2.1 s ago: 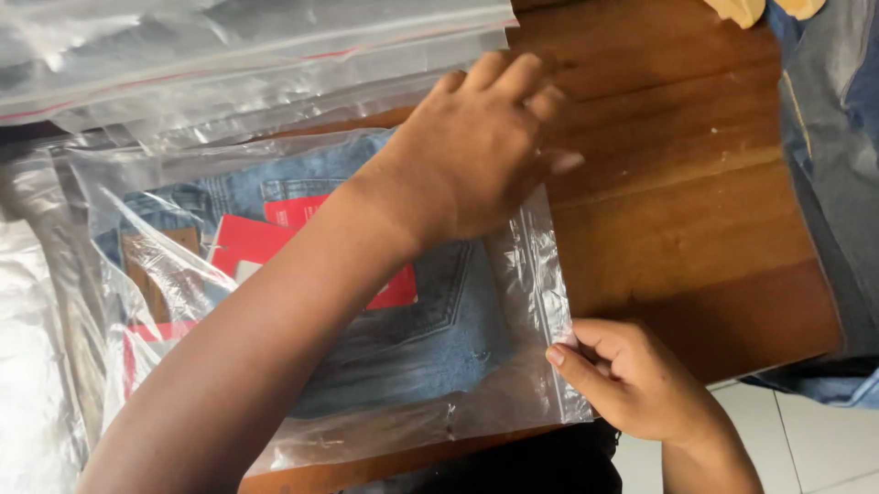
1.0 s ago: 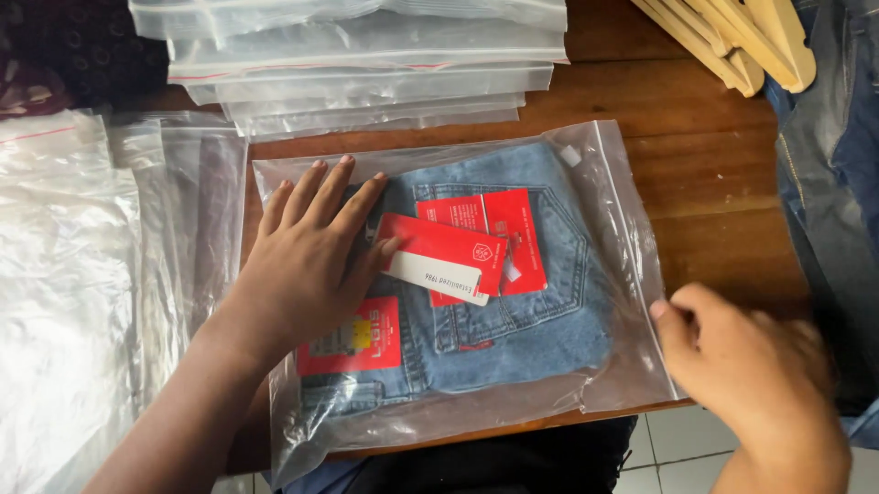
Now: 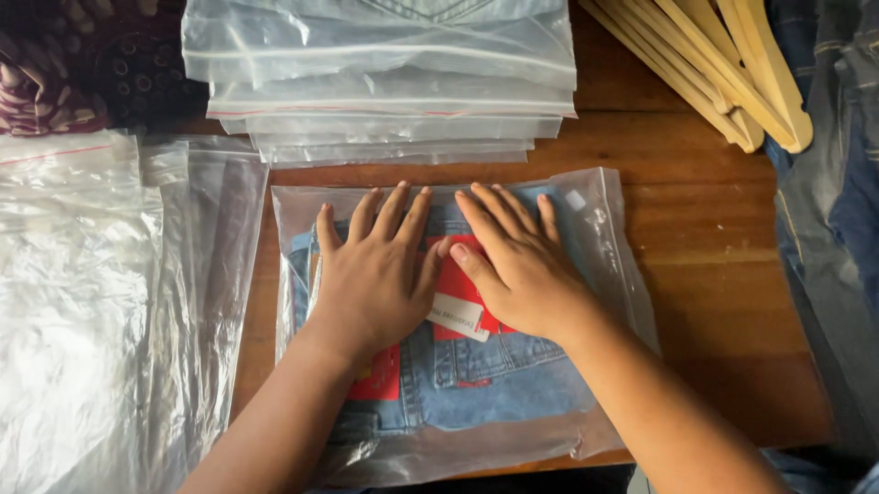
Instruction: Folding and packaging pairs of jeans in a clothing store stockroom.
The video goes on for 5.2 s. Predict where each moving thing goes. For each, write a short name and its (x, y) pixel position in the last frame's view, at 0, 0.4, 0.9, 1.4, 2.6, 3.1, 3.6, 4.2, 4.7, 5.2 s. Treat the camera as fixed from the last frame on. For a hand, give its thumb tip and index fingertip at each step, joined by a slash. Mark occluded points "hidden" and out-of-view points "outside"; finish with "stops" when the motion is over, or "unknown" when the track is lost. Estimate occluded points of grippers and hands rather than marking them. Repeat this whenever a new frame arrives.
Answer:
light blue jeans with red tags in a clear zip bag: (450, 316) (449, 320) (444, 320) (444, 320) (478, 335) (478, 357) (405, 344) outside outside outside
left hand: (445, 248)/(419, 189) (435, 227)/(414, 191) (422, 230)/(402, 199) (419, 228)/(399, 198) outside outside/(429, 448) outside/(314, 455) outside outside outside
right hand: (460, 254)/(464, 198) (572, 187)/(524, 174) (638, 169)/(608, 156) (627, 159)/(596, 154) (484, 256)/(477, 205) (521, 280)/(510, 256) (540, 341)/(523, 301) outside outside outside

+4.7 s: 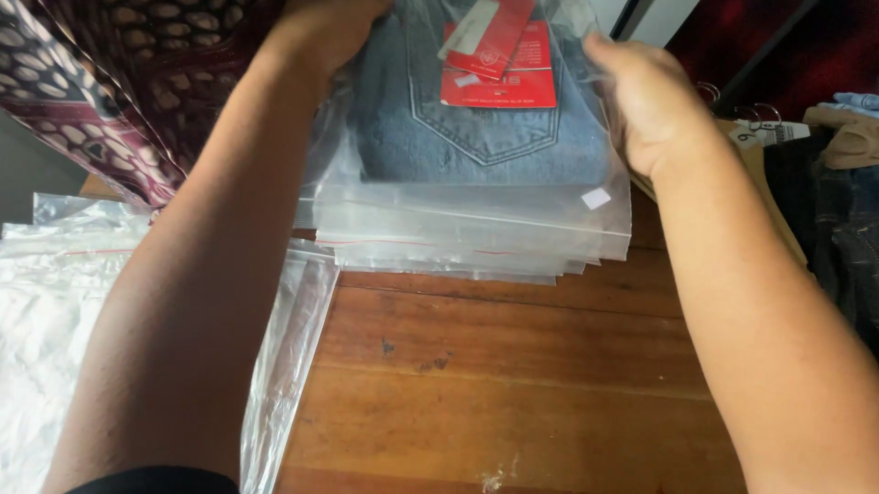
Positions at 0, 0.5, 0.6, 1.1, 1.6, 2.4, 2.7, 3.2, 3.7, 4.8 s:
light blue jeans with red tags in a clear zip bag: (481, 69) (482, 54) (483, 59) (477, 54) (459, 63) (400, 71) stops
dark blue jeans with an orange waist tag: hidden hidden hidden hidden hidden outside outside outside outside (818, 370)
left hand: (393, 12)/(358, 15) (367, 22)/(356, 31) (362, 23)/(355, 35) (336, 6)/(332, 61) (318, 106)/(296, 171) (829, 306)/(807, 299) outside outside outside (674, 446)/(686, 438)
right hand: (595, 38)/(574, 58) (603, 37)/(609, 28) (608, 47)/(628, 25) (609, 76)/(603, 88) (599, 234)/(598, 239) outside outside outside outside unknown

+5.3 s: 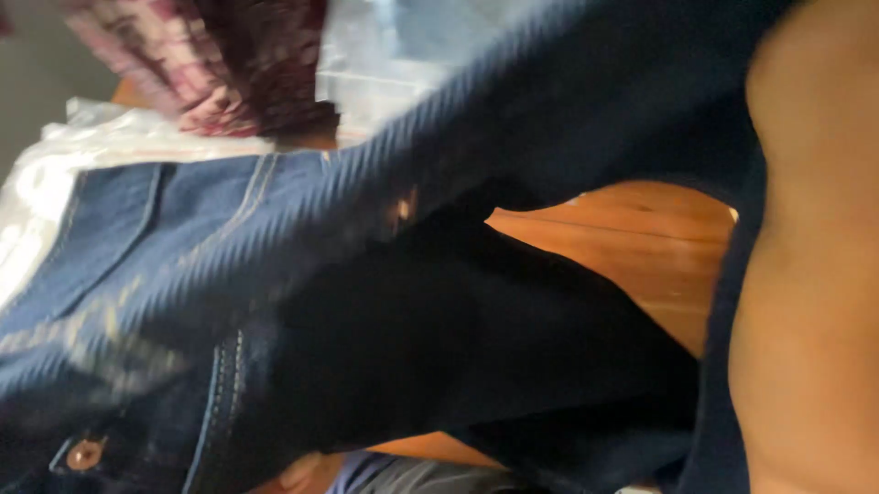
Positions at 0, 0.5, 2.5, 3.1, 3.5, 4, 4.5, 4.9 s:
dark blue jeans with an orange waist tag: (467, 261) (428, 238) (429, 273) (478, 247) (484, 247) (470, 230) (481, 229) (439, 223)
left hand: (310, 475)/(309, 441) (228, 378)/(253, 403) (571, 111)/(575, 99) (502, 278)/(487, 262) (481, 264)/(478, 245) (426, 244)/(431, 208) (253, 196)/(218, 202) (217, 174)/(194, 145)

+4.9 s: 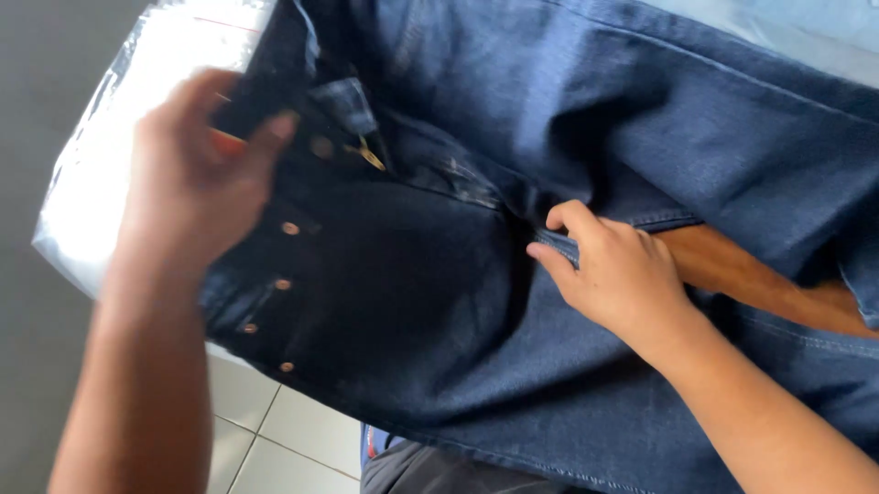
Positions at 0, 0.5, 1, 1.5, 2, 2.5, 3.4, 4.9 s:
dark blue jeans with an orange waist tag: (563, 233) (570, 217) (578, 206) (565, 214) (567, 224) (614, 233) (639, 227) (599, 228)
left hand: (286, 128)/(258, 83) (238, 145)/(197, 111) (489, 196)/(489, 147) (493, 164)/(481, 135) (528, 255)/(537, 239) (683, 378)/(705, 358) outside (764, 480)/(786, 385)
right hand: (540, 250)/(559, 226) (532, 227)/(553, 218) (553, 202)/(566, 198) (473, 331)/(488, 249) (569, 402)/(581, 322) outside outside (802, 450)/(850, 391)

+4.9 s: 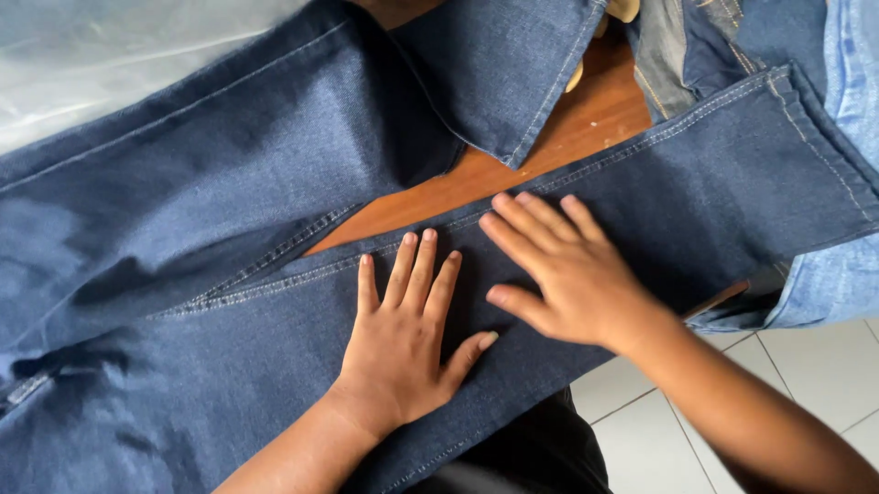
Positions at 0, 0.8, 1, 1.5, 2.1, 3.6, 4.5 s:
dark blue jeans with an orange waist tag: (172, 305) (172, 305) (172, 305) (172, 305) (172, 305) (150, 324) (142, 325)
left hand: (491, 340)/(449, 256) (494, 340)/(454, 254) (476, 345)/(451, 257) (224, 397)/(134, 340) (155, 424)/(63, 394) outside outside
right hand: (497, 290)/(491, 214) (530, 270)/(534, 199) (446, 338)/(435, 261) (453, 328)/(444, 256) (221, 441)/(163, 376) outside outside

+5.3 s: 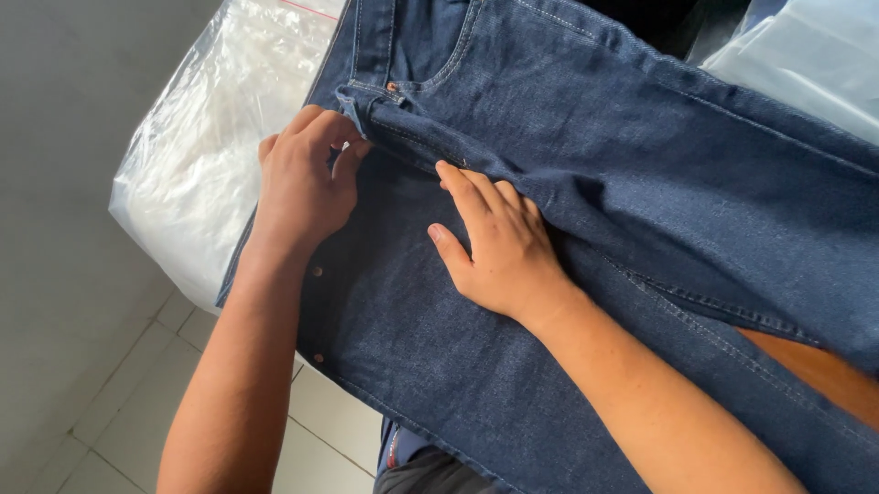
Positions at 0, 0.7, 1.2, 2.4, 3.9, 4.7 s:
left hand: (369, 147)/(360, 145) (386, 161)/(370, 153) (383, 168)/(367, 160) (404, 251)/(384, 194) outside outside
right hand: (436, 231)/(439, 164) (435, 233)/(437, 166) (434, 236)/(431, 173) (402, 300)/(404, 217) outside outside

